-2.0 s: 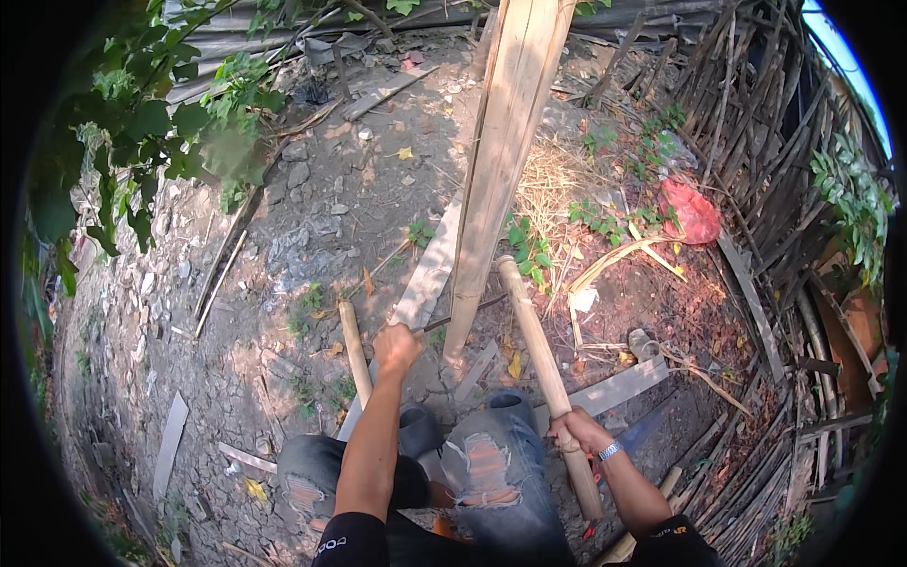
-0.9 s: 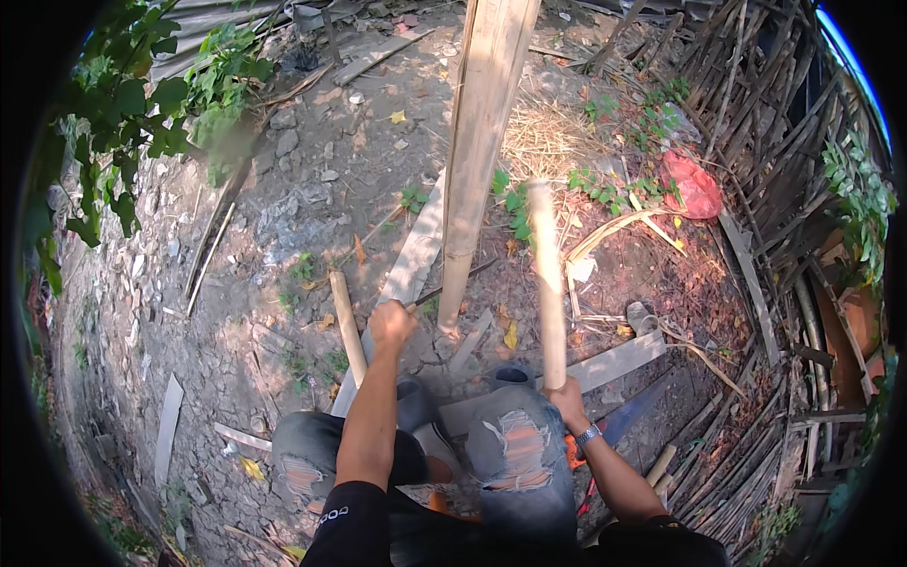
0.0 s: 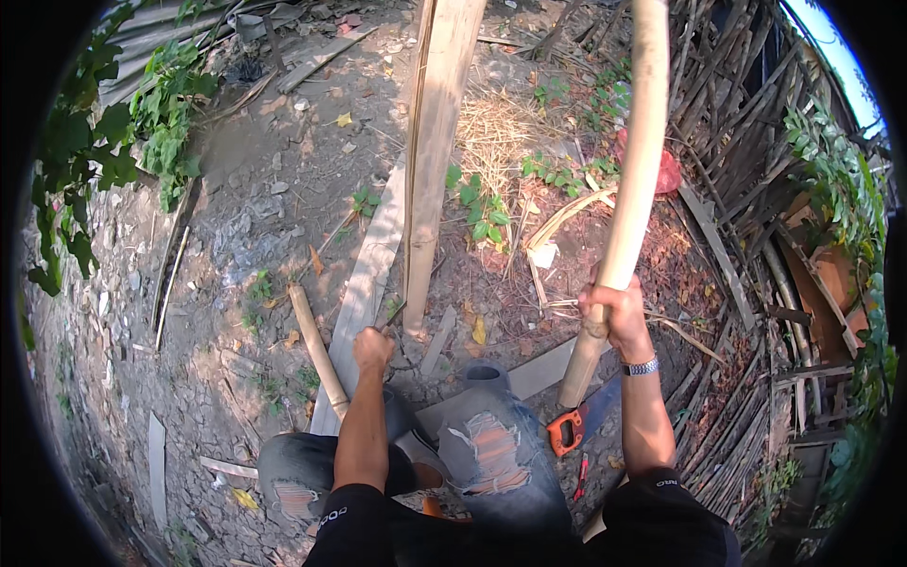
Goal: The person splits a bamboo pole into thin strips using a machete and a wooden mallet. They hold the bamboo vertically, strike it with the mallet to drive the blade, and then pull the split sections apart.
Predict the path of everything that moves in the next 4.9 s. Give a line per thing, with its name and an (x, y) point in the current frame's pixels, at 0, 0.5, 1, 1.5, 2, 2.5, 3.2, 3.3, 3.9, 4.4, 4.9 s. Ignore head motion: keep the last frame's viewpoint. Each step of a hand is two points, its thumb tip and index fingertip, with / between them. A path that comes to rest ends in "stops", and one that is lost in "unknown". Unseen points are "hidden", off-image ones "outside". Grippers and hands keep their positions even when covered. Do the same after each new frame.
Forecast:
round bamboo mallet: (628, 227) (511, 354) (508, 378) (613, 285) (598, 304) (540, 335) (537, 354) stops
machete: (398, 310) (401, 318) (407, 319) (399, 324) (398, 327) (396, 332) (391, 312) (405, 402) stops
long split bamboo piece: (432, 149) (432, 149) (432, 149) (432, 149) (432, 149) (432, 149) (452, 126) (451, 137) (601, 252) (595, 355) (607, 220)
bamboo half: hidden hidden hidden hidden hidden hidden (409, 112) (409, 112) (320, 180) (248, 365) (210, 293)
left hand: (390, 333)/(381, 335) (389, 331)/(378, 333) (400, 336)/(388, 339) (395, 343)/(385, 345) (395, 348)/(386, 350) (395, 354)/(387, 354) (397, 327)/(376, 314) (372, 273)/(349, 253) (257, 105)/(306, 122) (142, 388)/(163, 373) (114, 279)/(137, 254)
right hand: (588, 306)/(592, 295) (524, 390)/(524, 389) (517, 398)/(527, 395) (549, 359)/(554, 361) (561, 371)/(567, 372) (562, 394)/(572, 381) (416, 157)/(449, 120) (414, 178)/(448, 132) (500, 277)/(525, 237) (639, 343)/(641, 332) (648, 167)/(639, 149)

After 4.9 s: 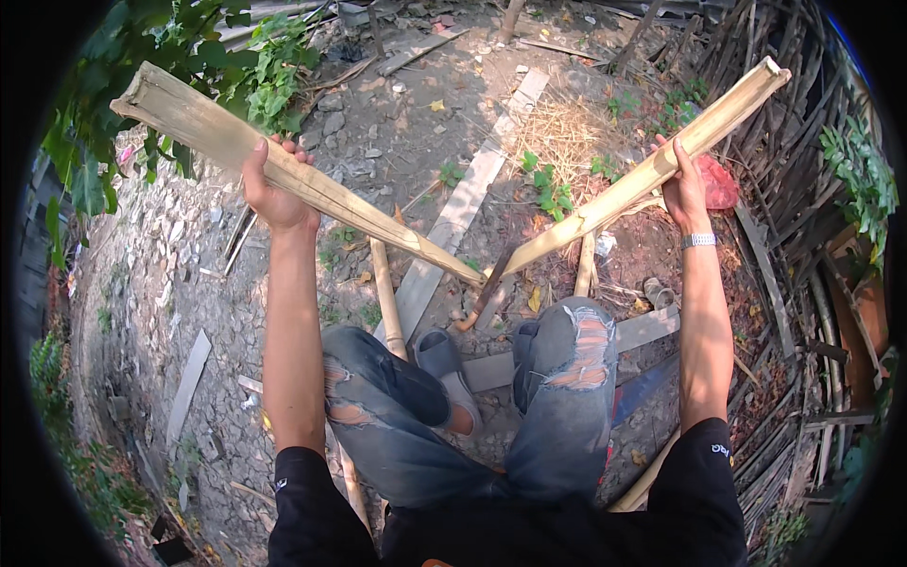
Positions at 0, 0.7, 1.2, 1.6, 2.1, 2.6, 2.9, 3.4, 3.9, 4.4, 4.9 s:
machete: (490, 286) (490, 286) (490, 286) (464, 286) (468, 286) (454, 260) (437, 235) (478, 290) (495, 248) (480, 290) (471, 296)
long split bamboo piece: (638, 181) (432, 125) (380, 112) (400, 112) (422, 103) (400, 95) (385, 95) (390, 110) (397, 120) (380, 114) (400, 118)
bamboo half: (319, 191) (307, 167) (335, 128) (355, 123) (370, 116) (349, 118) (333, 127) (344, 123) (355, 123) (336, 127) (349, 126)
left hand: (253, 149)/(273, 142) (321, 131)/(282, 117) (355, 55)/(319, 30) (362, 27)/(330, 13) (399, 21)/(350, 5) (376, 43)/(315, 25) (377, 53)/(323, 34) (362, 35)/(313, 25) (357, 22)/(321, 23) (333, 32)/(306, 27) (346, 31)/(305, 19)
right hand: (674, 145)/(670, 135) (410, 145)/(431, 106) (403, 183)/(403, 125) (480, 318)/(492, 302) (490, 322)/(492, 313) (464, 270)/(461, 270) (452, 244)/(447, 243) (505, 319)/(498, 321) (489, 299)/(499, 292) (487, 320)/(493, 323) (475, 320)/(483, 326)

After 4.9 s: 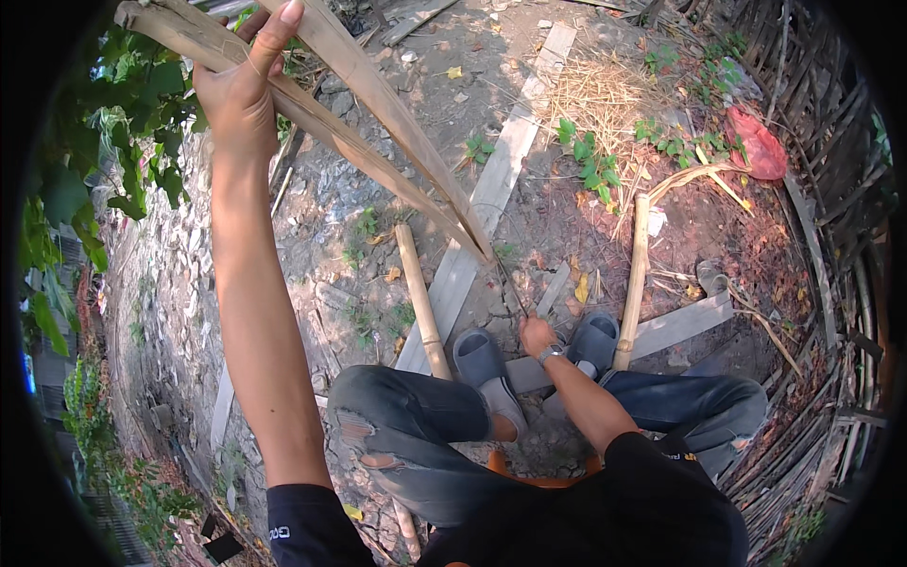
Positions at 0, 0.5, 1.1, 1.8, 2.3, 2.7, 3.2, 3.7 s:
machete: (512, 288) (593, 264) (498, 270) (559, 209) (614, 96) (735, 266) (761, 321) (722, 373)
long split bamboo piece: (394, 120) (394, 128) (392, 127) (324, 138) (558, 85) (716, 229) (746, 285) (756, 272)
bamboo half: (333, 135) (334, 143) (326, 141) (282, 191) (174, 295) (189, 395) (270, 407) (342, 424)
left hand: (286, 20)/(241, 18) (280, 19)/(237, 23) (278, 31)/(248, 30) (199, 118)/(194, 100) (68, 241)/(60, 150) (100, 437)/(71, 386) (210, 473)/(198, 468) (308, 484)/(329, 472)
right hand: (517, 316)/(526, 320) (538, 307)/(522, 303) (529, 307)/(532, 320) (508, 282)/(533, 275) (514, 209)/(555, 181) (758, 235)/(749, 200) (790, 302)/(781, 243) (734, 328)/(728, 240)

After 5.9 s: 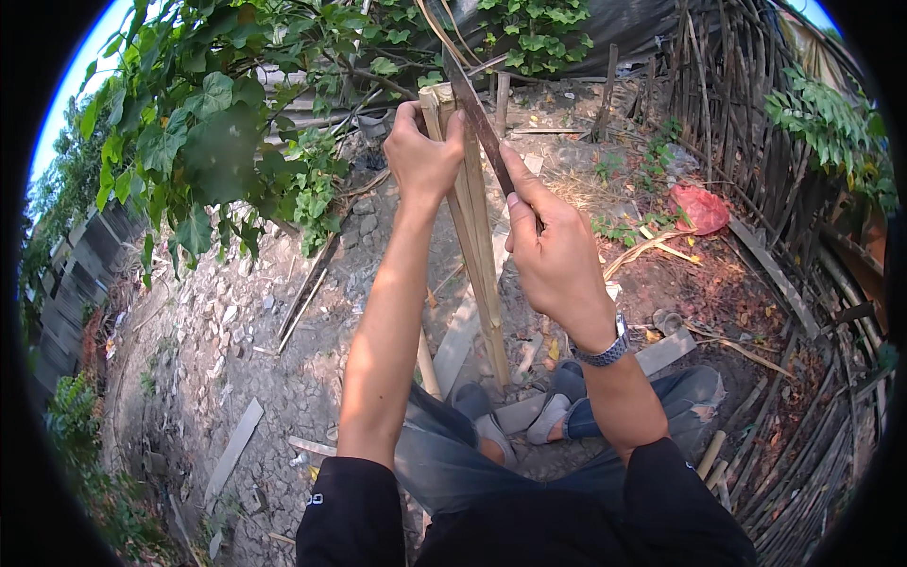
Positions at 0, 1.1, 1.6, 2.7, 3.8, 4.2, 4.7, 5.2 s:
machete: (485, 135) (467, 184) (478, 190) (488, 236) (471, 284) (482, 339) (478, 333) (467, 330)
long split bamboo piece: (472, 227) (467, 235) (466, 238) (467, 238) (431, 254) (433, 257) (427, 259) (406, 255)
thin bamboo strip: hidden hidden hidden (485, 189) (461, 208) (460, 236) (445, 232) (434, 224)
left hand: (459, 113)/(432, 110) (444, 120)/(427, 113) (440, 120)/(425, 115) (448, 123)/(428, 116) (391, 139)/(375, 134) (397, 143)/(376, 135) (395, 145)/(382, 146) (356, 148)/(349, 147)
right hand: (523, 203)/(509, 154) (483, 236)/(488, 206) (497, 219)/(503, 250) (515, 263)/(507, 304) (501, 308)/(493, 344) (491, 354)/(497, 374) (492, 346)/(497, 377) (487, 342)/(481, 370)

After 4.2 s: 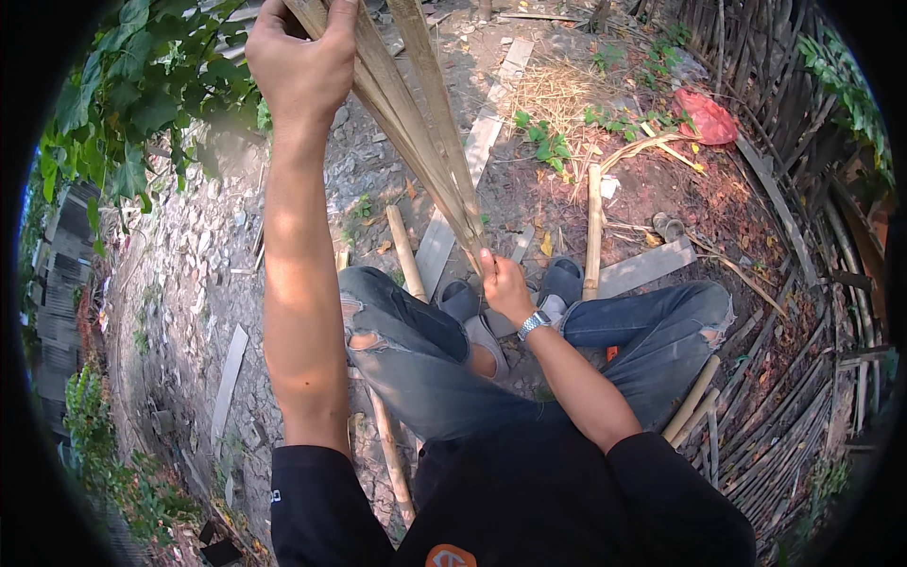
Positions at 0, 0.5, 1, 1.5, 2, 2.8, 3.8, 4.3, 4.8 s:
machete: (471, 234) (465, 227) (453, 223) (453, 203) (468, 240) (443, 244) (440, 214) (420, 141) (488, 272)
long split bamboo piece: (404, 135) (397, 140) (373, 139) (367, 124) (383, 122) (347, 168) (340, 148) (341, 133) (349, 139)
thin bamboo strip: (439, 106) (420, 105) (406, 98) (426, 91) (414, 106) (369, 137) (378, 129) (411, 105) (457, 128)
left hand: outside (349, 4)/(333, 10) (301, 19)/(294, 22) (312, 18)/(298, 20) outside (247, 65)/(240, 69) (265, 53)/(254, 61) (276, 41)/(269, 45) (279, 42)/(270, 47)
right hand: (480, 252)/(488, 273) (481, 242)/(488, 277) (475, 236)/(470, 269) (474, 223)/(466, 258) (475, 248)/(477, 272) (465, 272)/(475, 298) (457, 238)/(478, 267) (469, 208)/(476, 240) (502, 282)/(508, 310)

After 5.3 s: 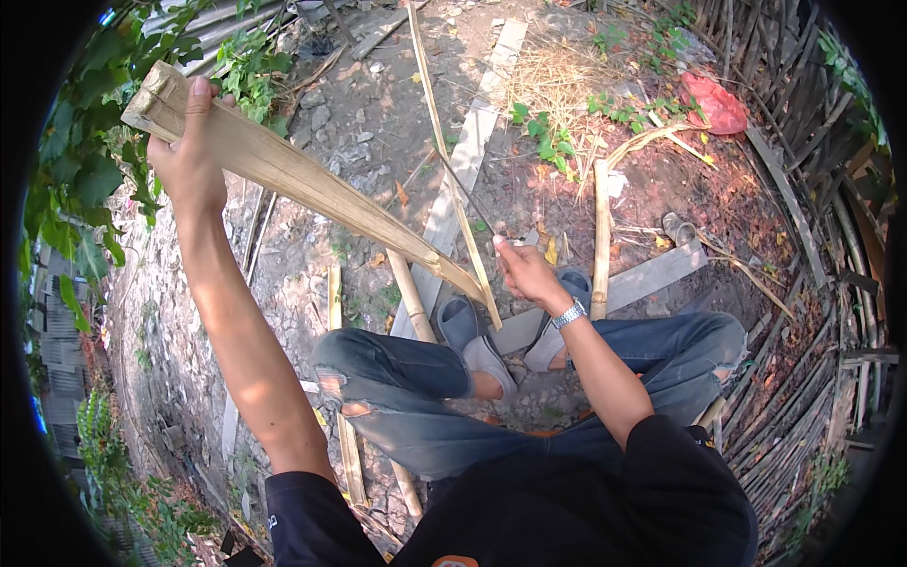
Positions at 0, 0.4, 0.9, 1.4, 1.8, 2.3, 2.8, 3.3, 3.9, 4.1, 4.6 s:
machete: (471, 201) (486, 207) (432, 213) (491, 193) (464, 205) (515, 244) (499, 302) (415, 233) (493, 289) (490, 293) (450, 268)
long split bamboo piece: (319, 187) (309, 195) (292, 214) (273, 216) (295, 183) (318, 177) (328, 179) (321, 181) (314, 227) (315, 229) (307, 226)
thin bamboo strip: (445, 163) (399, 193) (327, 211) (321, 117) (335, 133) (325, 151) (343, 149) (340, 158) (321, 206) (322, 205) (313, 206)
left hand: (203, 81)/(201, 84) (196, 94)/(193, 91) (159, 144)/(167, 130) (163, 168)/(176, 135) (230, 109)/(237, 67) (263, 76)/(250, 76) (267, 73)/(252, 74) (248, 88)/(233, 79) (197, 149)/(194, 147) (189, 148)/(191, 150) (180, 152)/(184, 151)
right hand: (500, 238)/(506, 273) (482, 274)/(503, 286) (437, 256)/(445, 259) (458, 259)/(479, 258) (467, 266)/(479, 264) (496, 254)/(514, 258) (504, 318)/(524, 329) (466, 287)/(484, 300) (499, 301)/(509, 329) (504, 298)/(506, 325) (470, 300)/(484, 310)

